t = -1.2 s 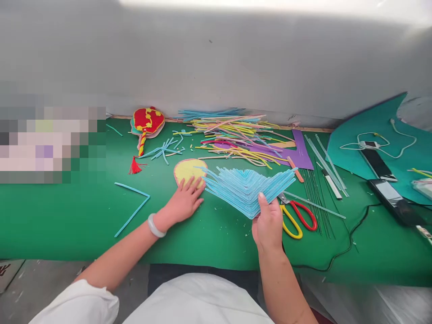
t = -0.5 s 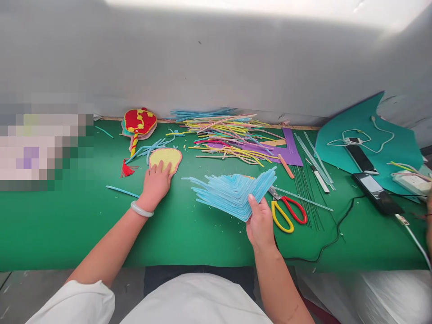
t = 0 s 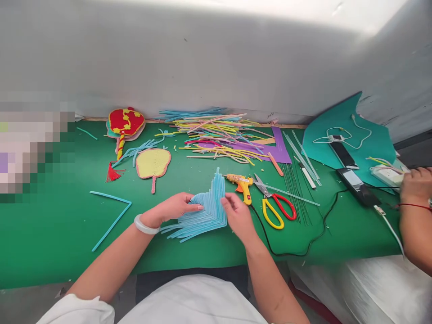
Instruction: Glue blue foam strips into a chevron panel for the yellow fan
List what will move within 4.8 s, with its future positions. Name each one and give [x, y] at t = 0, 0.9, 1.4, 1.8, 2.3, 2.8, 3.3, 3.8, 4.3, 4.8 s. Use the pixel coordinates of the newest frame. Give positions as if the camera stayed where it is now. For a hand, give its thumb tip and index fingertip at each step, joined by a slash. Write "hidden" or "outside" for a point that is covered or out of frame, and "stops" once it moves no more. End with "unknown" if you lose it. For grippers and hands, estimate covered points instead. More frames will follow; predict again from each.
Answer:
blue chevron panel: [206, 212] [205, 214] [200, 210] [200, 209] [199, 210] [197, 207] [196, 207] [196, 207] [195, 205] [192, 203]
yellow hot glue gun: [243, 184] [255, 191] [250, 200] [245, 199] [244, 200] [244, 201] [242, 201] [242, 202] stops
left hand: [205, 208]/[200, 213] [198, 208]/[205, 205] [191, 206]/[195, 206] [190, 206]/[193, 206] [189, 207]/[193, 207] [187, 205]/[192, 206] [186, 205]/[190, 206] [186, 205]/[190, 204] [184, 203]/[186, 204] [182, 200]/[184, 201]
right hand: [225, 197]/[222, 197] [255, 197]/[250, 199] [245, 206]/[236, 208] [236, 205]/[230, 212] [235, 206]/[229, 214] [235, 207]/[230, 216] [233, 209]/[230, 217] [234, 208]/[230, 219] [234, 211]/[230, 222] [233, 212]/[231, 225]

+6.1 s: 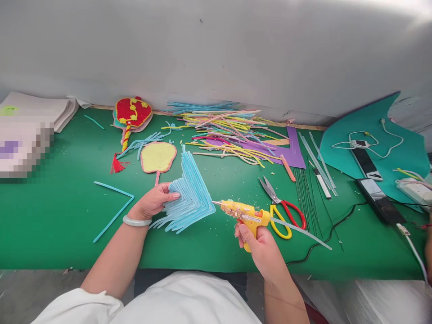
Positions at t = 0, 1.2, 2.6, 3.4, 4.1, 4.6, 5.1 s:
blue chevron panel: [190, 198] [186, 191] [196, 189] [194, 188] [196, 192] [192, 190] [185, 183]
yellow hot glue gun: [250, 216] [251, 214] [255, 212] [251, 214] [256, 211] [261, 197] [253, 189]
left hand: [180, 195]/[183, 193] [177, 188]/[179, 185] [186, 189]/[188, 187] [184, 188]/[187, 184] [187, 191]/[191, 188] [183, 187]/[186, 184] [178, 177]/[181, 176]
right hand: [239, 224]/[236, 237] [241, 222]/[237, 234] [240, 217]/[234, 224] [236, 220]/[232, 228] [241, 218]/[235, 226] [249, 203]/[245, 208] [247, 190]/[251, 193]

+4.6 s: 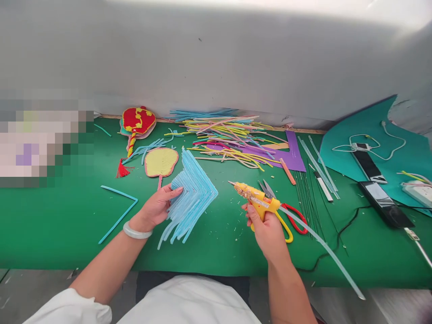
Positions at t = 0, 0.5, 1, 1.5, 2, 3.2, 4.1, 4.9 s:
blue chevron panel: [192, 193] [186, 186] [190, 173] [206, 184] [208, 198] [203, 202] [202, 198] [201, 199]
yellow hot glue gun: [260, 200] [253, 192] [253, 188] stops
V-shaped blue strip: [136, 200] [136, 200] [136, 200] [171, 226] [231, 227] [216, 218] hidden hidden
left hand: [184, 190]/[187, 187] [180, 181]/[182, 180] [184, 166]/[187, 165] [207, 178]/[204, 178] [209, 192]/[207, 193] [203, 197]/[198, 198] [205, 222]/[216, 215] [208, 229]/[215, 216]
right hand: [247, 205]/[244, 211] [247, 194]/[251, 197] [163, 217]/[161, 209] [170, 240]/[174, 217] [229, 233]/[236, 222] [216, 223]/[217, 220] [228, 211]/[225, 210] [235, 196]/[228, 194]

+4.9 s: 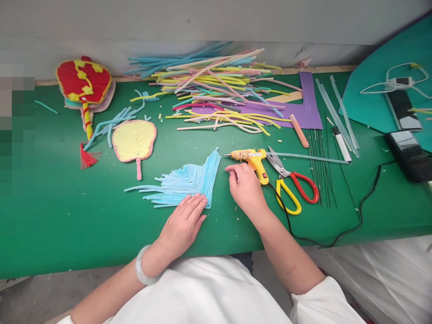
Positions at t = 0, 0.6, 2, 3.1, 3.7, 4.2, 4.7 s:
yellow hot glue gun: [254, 158] [254, 158] [254, 158] [292, 150] [306, 149] [312, 141] [292, 141]
left hand: [203, 215]/[210, 201] [201, 210]/[209, 198] [201, 215]/[209, 204] [198, 218]/[204, 209] [198, 219]/[204, 209] [198, 220]/[203, 210] [197, 220]/[202, 213]
right hand: [232, 173]/[225, 171] [219, 165]/[209, 158] [234, 185]/[229, 182] [274, 168]/[279, 164] [296, 159]/[294, 155] [306, 158]/[315, 141] [291, 154]/[297, 140]

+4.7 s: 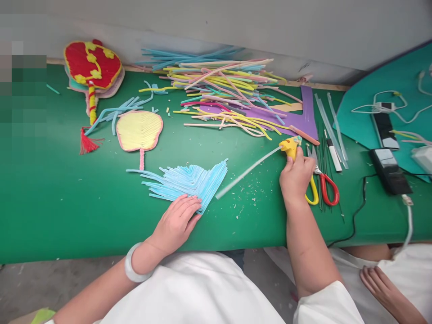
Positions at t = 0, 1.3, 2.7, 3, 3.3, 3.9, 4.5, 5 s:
right hand: [289, 159]/[296, 147] [225, 189]/[221, 183] [223, 183]/[221, 179] [222, 183]/[220, 180] [221, 182]/[220, 180] [221, 182]/[220, 179] [218, 190]/[217, 189] [226, 187]/[221, 183]

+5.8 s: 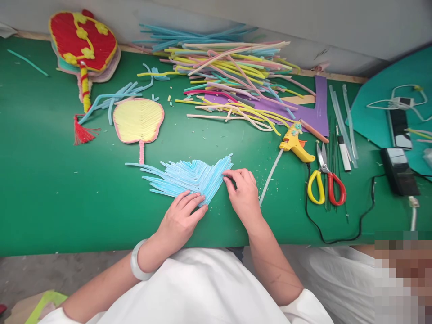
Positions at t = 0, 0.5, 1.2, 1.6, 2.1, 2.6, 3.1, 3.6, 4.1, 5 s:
left hand: [197, 210]/[208, 209] [198, 209]/[207, 209] [201, 208]/[207, 204] [192, 208]/[197, 203] [170, 196]/[176, 193] [171, 195]/[177, 194] [162, 190]/[159, 192] [167, 189]/[169, 187] [167, 194]/[171, 190] [175, 205]/[181, 201]
right hand: [227, 178]/[222, 174] [232, 177]/[228, 173] [222, 193]/[217, 188] [206, 207]/[204, 205] [204, 205]/[201, 202] [204, 205]/[194, 194] [202, 206]/[190, 190] stops

